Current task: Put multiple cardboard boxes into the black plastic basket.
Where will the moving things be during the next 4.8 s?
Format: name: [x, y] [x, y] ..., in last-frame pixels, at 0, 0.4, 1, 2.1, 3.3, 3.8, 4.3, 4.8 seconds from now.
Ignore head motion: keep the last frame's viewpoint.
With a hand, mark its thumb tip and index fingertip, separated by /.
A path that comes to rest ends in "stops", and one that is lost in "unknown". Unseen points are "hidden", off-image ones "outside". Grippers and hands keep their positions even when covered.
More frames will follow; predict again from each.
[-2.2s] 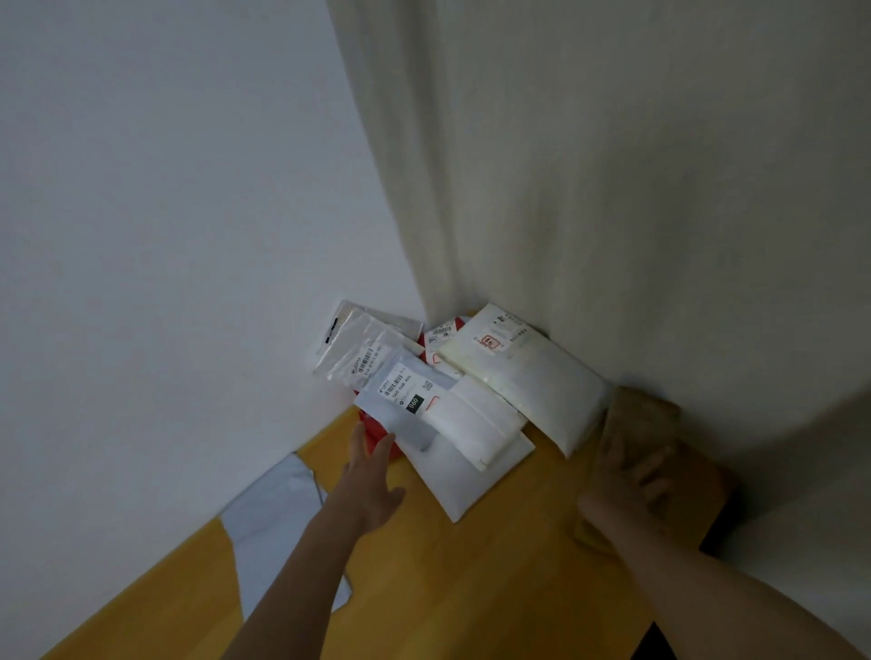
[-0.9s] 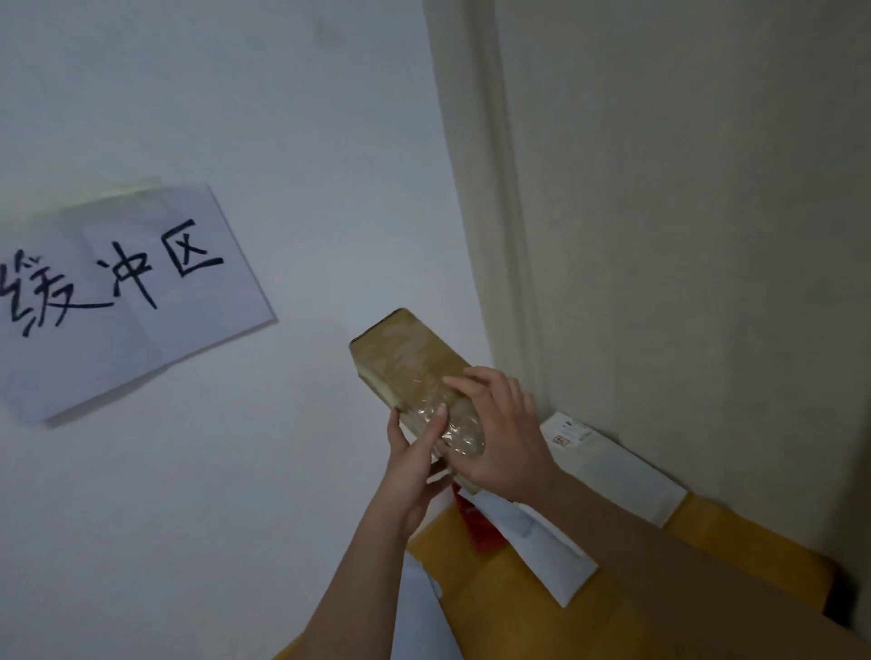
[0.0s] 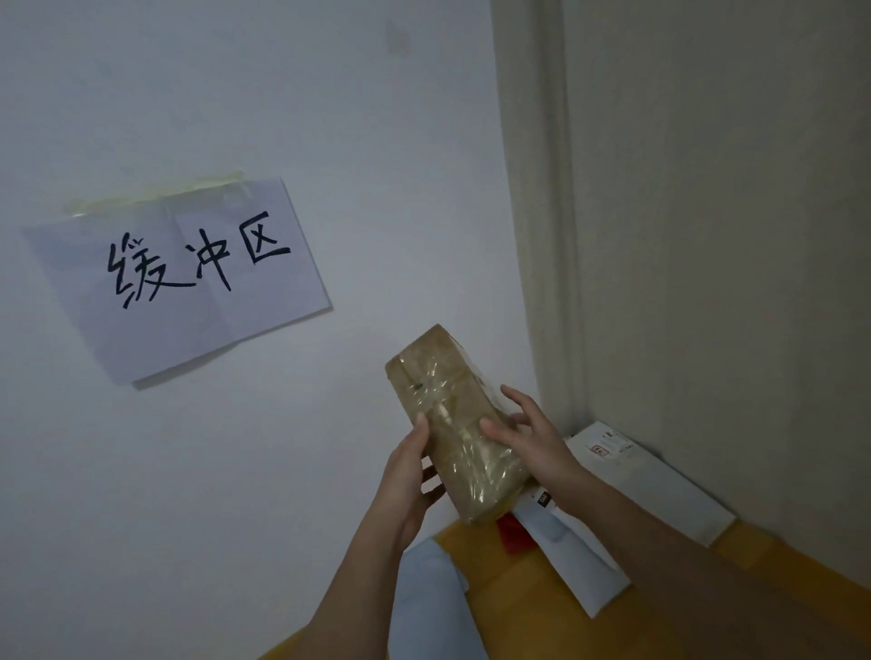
long taped brown cardboard box: [456, 422] [450, 431] [396, 519] outside hidden hidden hidden hidden
left hand: [426, 414]/[444, 423] [407, 432]/[430, 433] [396, 539]/[372, 514] outside unknown
right hand: [479, 416]/[497, 382] [483, 420]/[470, 411] [410, 518]/[405, 486] outside unknown

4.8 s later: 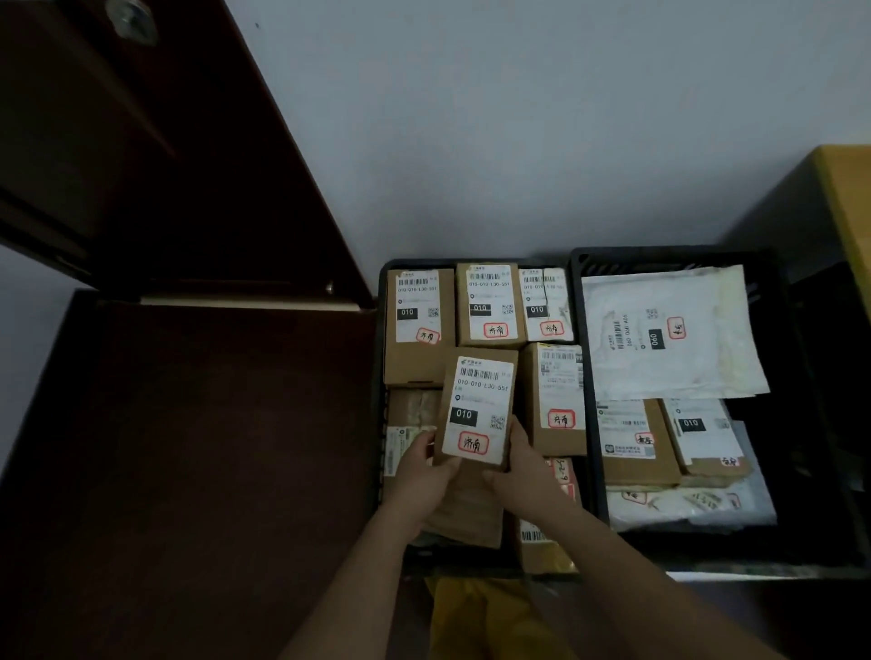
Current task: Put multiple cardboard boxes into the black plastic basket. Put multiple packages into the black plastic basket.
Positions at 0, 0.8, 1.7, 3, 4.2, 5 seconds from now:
long taped brown cardboard box: [471, 445] [419, 473] [405, 475] hidden hidden hidden
left hand: [459, 455]/[451, 429] [404, 481]/[394, 461] [417, 492]/[400, 415] outside outside outside
right hand: [486, 472]/[511, 411] [431, 493]/[436, 442] [452, 485]/[478, 403] unknown

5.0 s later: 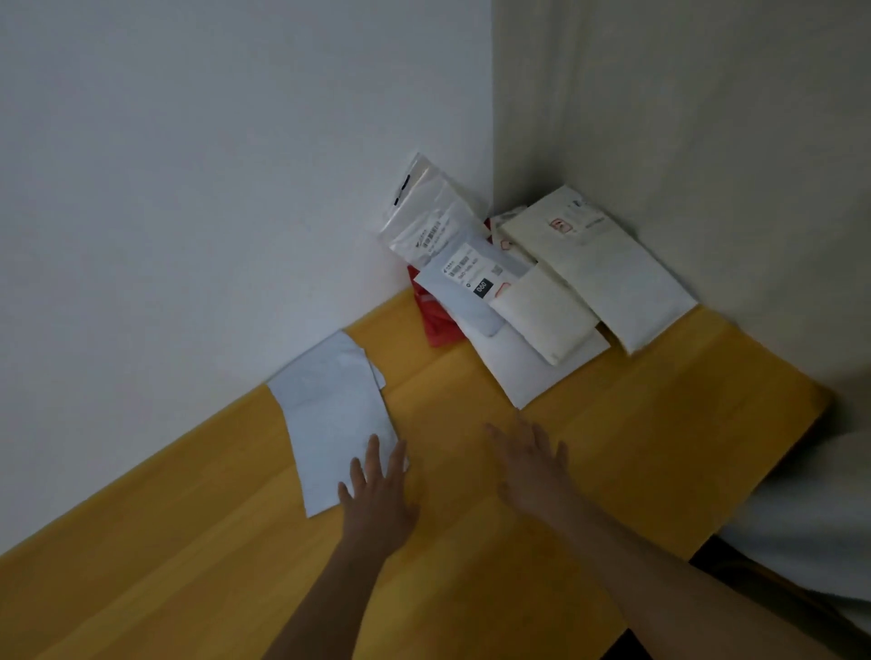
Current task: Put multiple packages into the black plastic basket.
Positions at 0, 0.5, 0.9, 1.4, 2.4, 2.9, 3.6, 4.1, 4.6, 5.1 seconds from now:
grey plastic mailer labelled 060: [336, 430] [341, 426] [339, 420] [353, 425] [377, 475] [380, 478] [371, 543] [376, 539] [376, 548] outside
left hand: [419, 498]/[398, 435] [368, 486]/[362, 451] [348, 472]/[354, 463] [357, 483]/[349, 461] [351, 555]/[313, 530] [363, 600]/[371, 598] [348, 611]/[331, 586] [363, 614]/[359, 615] [349, 620]/[344, 629] outside
right hand: [505, 480]/[487, 419] [472, 495]/[455, 417] [476, 483]/[454, 414] [466, 482]/[452, 415] [427, 518]/[419, 490] [466, 544]/[409, 504] [437, 582]/[405, 570] [432, 540]/[433, 504] [434, 549]/[439, 545] outside

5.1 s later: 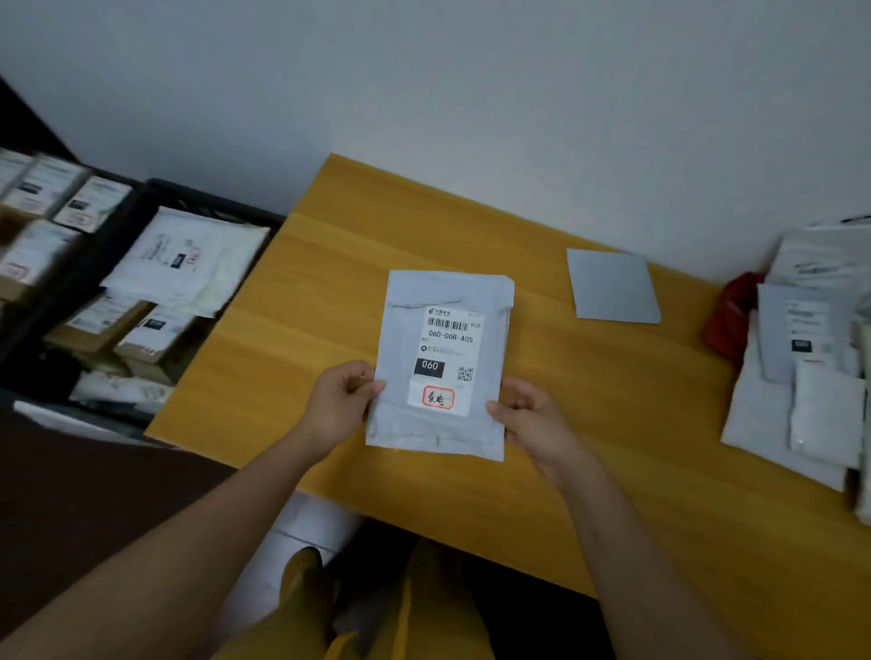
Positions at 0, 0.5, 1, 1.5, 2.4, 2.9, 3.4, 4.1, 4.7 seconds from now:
grey plastic mailer labelled 060: [441, 365] [224, 352] [162, 336] [160, 327] [134, 258] [157, 264] stops
left hand: [377, 384]/[377, 396] [103, 398]/[114, 380] [45, 370]/[66, 350] [68, 343]/[87, 328] [51, 257]/[74, 251] [96, 319]/[123, 284] [96, 300]/[129, 272] [131, 279]/[149, 226] [328, 396]/[365, 348]
right hand: [485, 406]/[486, 383] [252, 402]/[246, 383] [198, 361]/[185, 354] [196, 317]/[192, 314] [151, 264]/[157, 255] [151, 324]/[158, 298] [151, 334]/[165, 299] [162, 298]/[169, 237] [384, 448]/[419, 383]

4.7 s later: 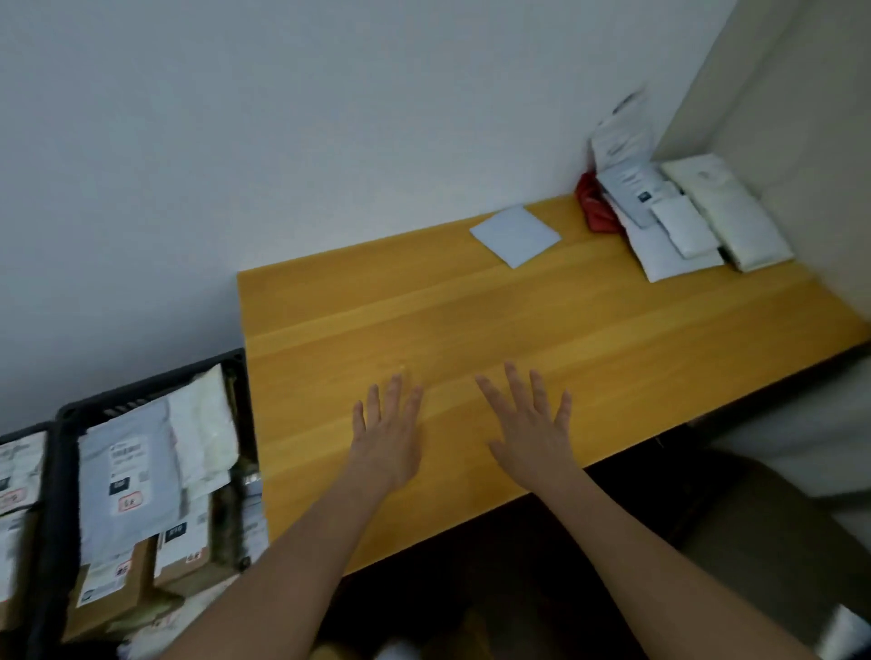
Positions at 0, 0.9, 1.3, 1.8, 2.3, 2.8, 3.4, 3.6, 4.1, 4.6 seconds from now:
small square grey mailer labelled 010: [514, 235] [514, 235] [514, 235] [517, 243] [537, 267] [469, 308] [466, 395] [438, 375] [411, 324] [402, 314]
left hand: [417, 436]/[416, 380] [506, 343]/[515, 303] [514, 297]/[519, 263] [511, 270]/[512, 271] [536, 286]/[535, 286] [441, 309]/[437, 320] [422, 371]/[408, 356] [396, 390]/[402, 377] [396, 339]/[393, 334] [387, 337]/[387, 338]
right hand: [490, 433]/[483, 365] [594, 330]/[591, 289] [578, 303]/[569, 273] [572, 293]/[567, 270] [569, 291]/[565, 242] [506, 284]/[505, 286] [442, 344]/[442, 345] [431, 307]/[434, 281] [452, 307]/[441, 305] [447, 300]/[442, 307]

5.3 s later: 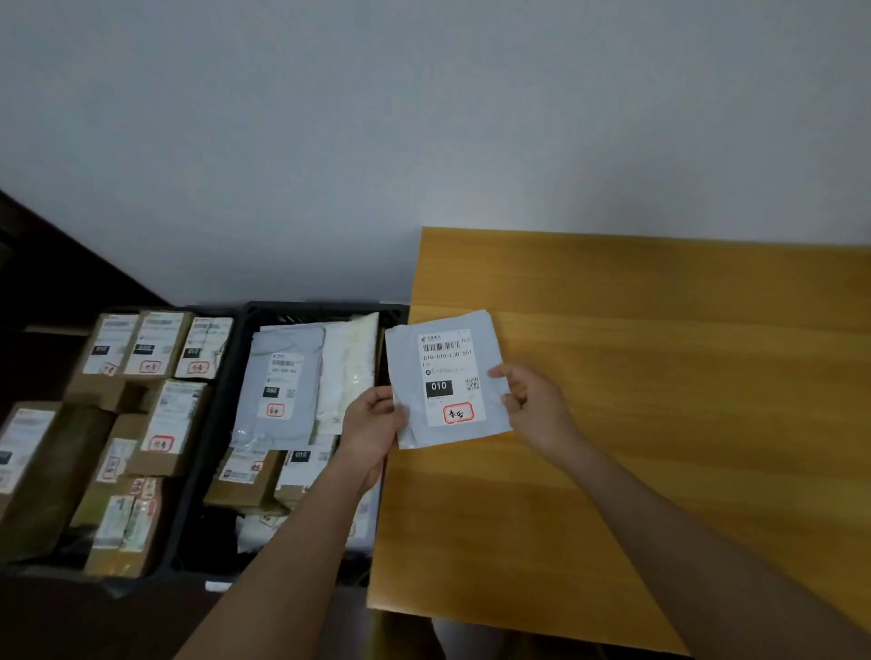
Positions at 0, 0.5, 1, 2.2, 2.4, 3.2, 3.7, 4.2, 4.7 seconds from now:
small square grey mailer labelled 010: [446, 378] [300, 405] [297, 385] hidden hidden hidden hidden hidden hidden
left hand: [405, 413]/[405, 396] [256, 442]/[271, 424] [275, 427]/[265, 389] outside outside outside outside outside outside
right hand: [509, 398]/[489, 374] [324, 439]/[338, 400] [322, 437]/[325, 374] outside outside outside outside outside outside

